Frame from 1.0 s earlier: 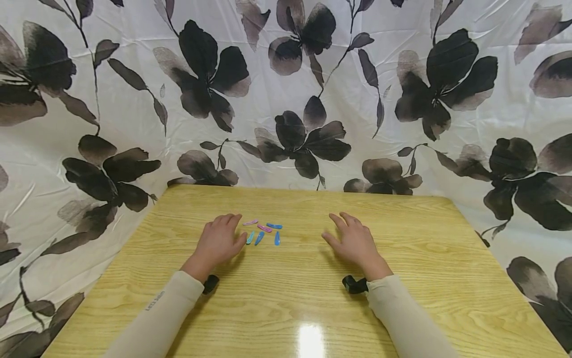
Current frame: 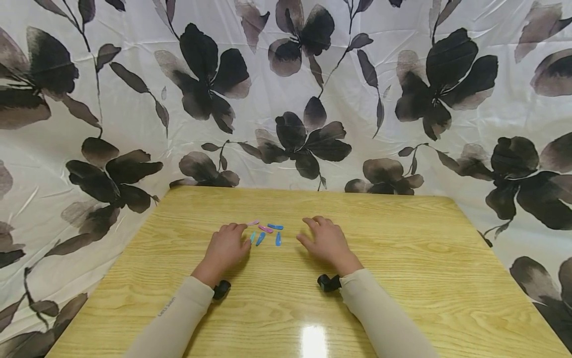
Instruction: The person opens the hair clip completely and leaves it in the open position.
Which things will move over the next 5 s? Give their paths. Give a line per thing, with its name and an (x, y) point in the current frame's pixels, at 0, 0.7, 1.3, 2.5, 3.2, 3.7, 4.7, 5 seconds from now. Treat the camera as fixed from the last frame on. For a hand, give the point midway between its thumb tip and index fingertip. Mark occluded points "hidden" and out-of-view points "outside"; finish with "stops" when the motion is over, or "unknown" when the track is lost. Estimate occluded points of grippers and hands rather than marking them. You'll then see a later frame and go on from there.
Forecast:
left hand: (241, 232) (244, 236) (247, 237) (250, 239) stops
right hand: (292, 226) (281, 227) (273, 229) (258, 230) (254, 230) (253, 232) (257, 235) (260, 233)

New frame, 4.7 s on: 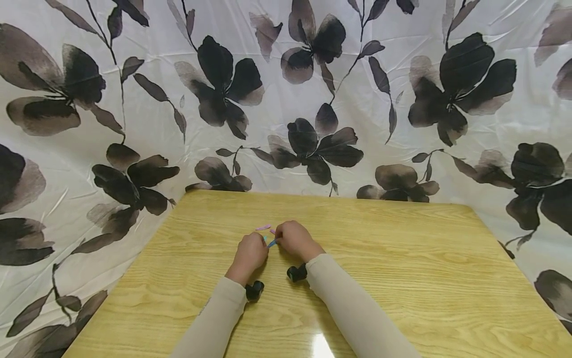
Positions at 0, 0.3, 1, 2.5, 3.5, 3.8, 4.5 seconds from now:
blue hair clip: (272, 244) (274, 241) (283, 232) (318, 236) stops
left hand: (258, 248) (259, 245) (269, 234) (303, 237) stops
right hand: (268, 239) (271, 237) (281, 231) (317, 235) stops

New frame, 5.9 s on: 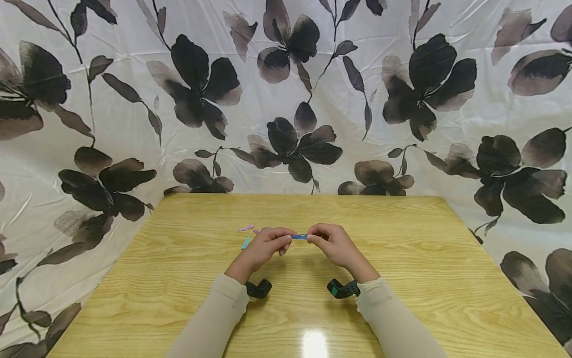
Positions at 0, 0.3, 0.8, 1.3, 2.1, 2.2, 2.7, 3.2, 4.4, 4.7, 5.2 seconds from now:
blue hair clip: (299, 237) (299, 238) (300, 239) (301, 239) (304, 240) (304, 241) (304, 247) (303, 255) (303, 265) stops
left hand: (287, 235) (286, 236) (286, 237) (287, 238) (289, 239) (289, 240) (289, 247) (288, 253) (287, 263) stops
right hand: (298, 236) (298, 237) (297, 237) (299, 237) (301, 238) (301, 239) (301, 245) (301, 252) (301, 263) stops

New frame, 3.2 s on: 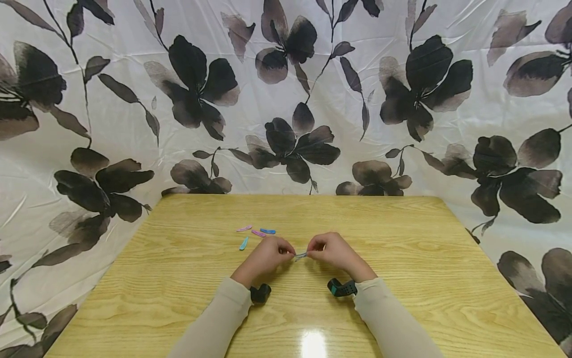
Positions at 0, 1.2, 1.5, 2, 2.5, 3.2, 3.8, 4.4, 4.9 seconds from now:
blue hair clip: (301, 256) (301, 265) (301, 266) (301, 267) (301, 267) (300, 268) (300, 268) hidden hidden
left hand: (286, 253) (285, 263) (285, 264) (285, 264) (285, 264) (280, 257) (264, 245) (246, 240) (235, 241)
right hand: (299, 252) (299, 264) (299, 265) (300, 266) (300, 265) (292, 255) (276, 242) (265, 237) (254, 235)

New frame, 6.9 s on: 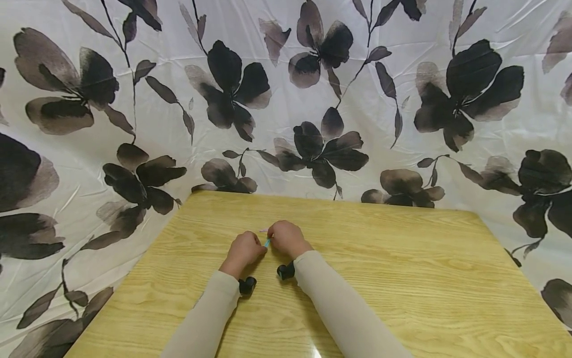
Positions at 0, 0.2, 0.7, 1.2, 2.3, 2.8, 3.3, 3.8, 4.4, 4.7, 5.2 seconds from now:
light turquoise hair clip: (266, 244) (267, 243) (266, 245) (269, 243) (288, 234) (299, 237) (310, 245) (318, 248) stops
left hand: (255, 250) (254, 250) (252, 250) (253, 245) (274, 233) (285, 237) (296, 244) (302, 247) stops
right hand: (262, 237) (263, 237) (265, 240) (267, 238) (286, 234) (298, 237) (309, 245) (316, 248) stops

